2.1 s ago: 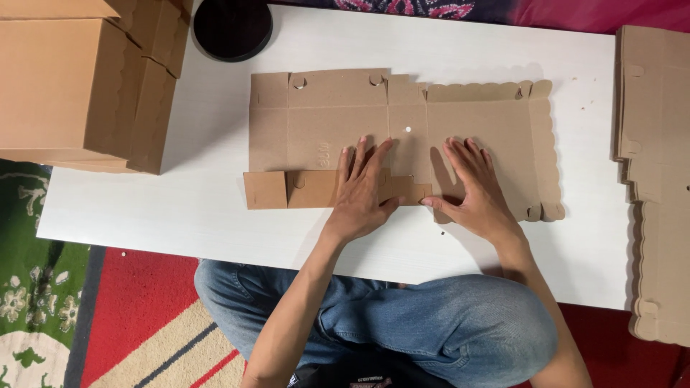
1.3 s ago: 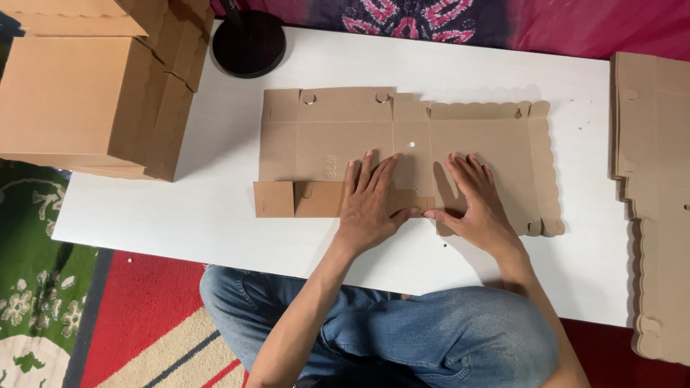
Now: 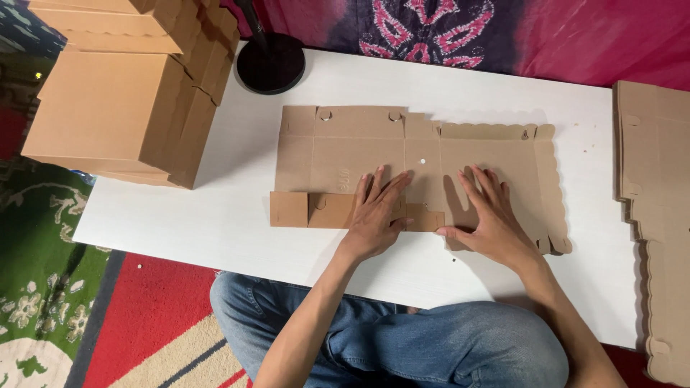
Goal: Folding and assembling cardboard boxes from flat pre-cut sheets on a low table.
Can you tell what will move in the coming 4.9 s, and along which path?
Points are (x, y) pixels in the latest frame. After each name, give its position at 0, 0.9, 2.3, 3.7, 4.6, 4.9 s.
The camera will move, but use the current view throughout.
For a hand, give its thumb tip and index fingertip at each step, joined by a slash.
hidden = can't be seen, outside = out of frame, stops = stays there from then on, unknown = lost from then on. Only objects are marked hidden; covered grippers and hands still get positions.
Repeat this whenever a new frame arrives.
left hand: (411, 222)/(408, 179) (412, 223)/(410, 181) (412, 222)/(412, 181) (411, 223)/(411, 180) (409, 222)/(411, 179) (426, 227)/(409, 178)
right hand: (438, 231)/(458, 171) (416, 230)/(435, 166) (413, 231)/(431, 169) (417, 231)/(431, 170) (436, 230)/(457, 167) (425, 230)/(445, 167)

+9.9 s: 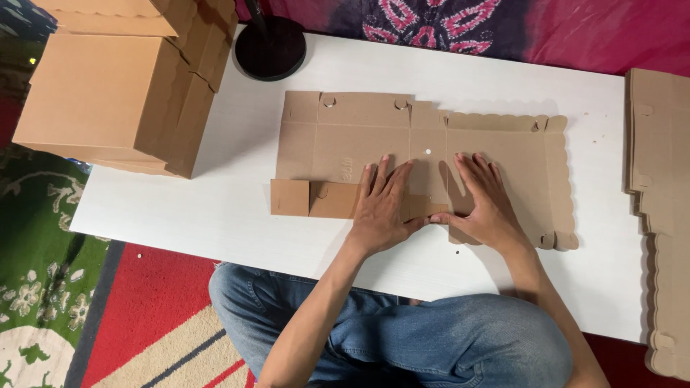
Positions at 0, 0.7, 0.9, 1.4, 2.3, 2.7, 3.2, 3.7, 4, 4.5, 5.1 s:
left hand: (429, 222)/(411, 164) (420, 219)/(410, 163) (430, 221)/(412, 163) (432, 221)/(414, 167) (413, 218)/(416, 166) (414, 216)/(425, 171) (415, 218)/(426, 174) (413, 218)/(424, 176) (410, 218)/(424, 178) stops
right hand: (431, 221)/(455, 156) (431, 220)/(456, 156) (431, 221)/(455, 156) (431, 221)/(455, 156) (435, 222)/(458, 156) (421, 223)/(434, 160) (430, 226)/(445, 162) (437, 225)/(457, 161) (419, 221)/(438, 155) (418, 221)/(433, 156) (416, 224)/(426, 159)

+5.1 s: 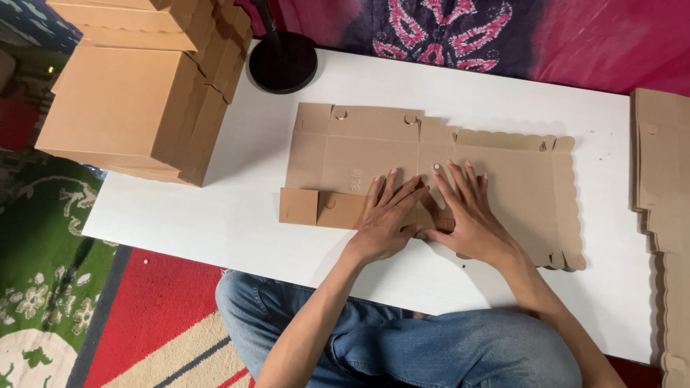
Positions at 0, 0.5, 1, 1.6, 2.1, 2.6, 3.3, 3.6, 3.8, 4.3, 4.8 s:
right hand: (422, 235)/(432, 171) (438, 239)/(459, 172) (439, 243)/(459, 176) (441, 240)/(463, 176) (432, 239)/(451, 175) (427, 240)/(446, 176) (437, 237)/(458, 172) (427, 236)/(446, 172) (431, 237)/(450, 172) (426, 237)/(445, 171) (424, 236)/(442, 167)

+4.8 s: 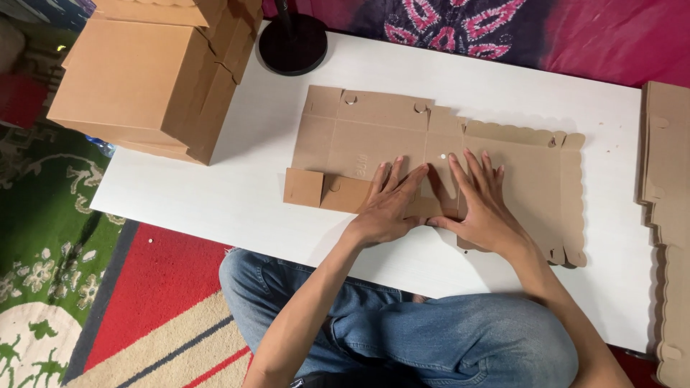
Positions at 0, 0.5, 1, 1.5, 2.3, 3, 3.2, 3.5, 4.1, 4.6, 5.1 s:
right hand: (429, 225)/(449, 155) (426, 225)/(447, 157) (428, 222)/(448, 156) (430, 223)/(451, 156) (440, 228)/(464, 158) (429, 227)/(448, 159) (432, 229)/(452, 160) (432, 226)/(455, 157) (429, 223)/(451, 155) (429, 225)/(447, 160) (427, 227)/(443, 162)

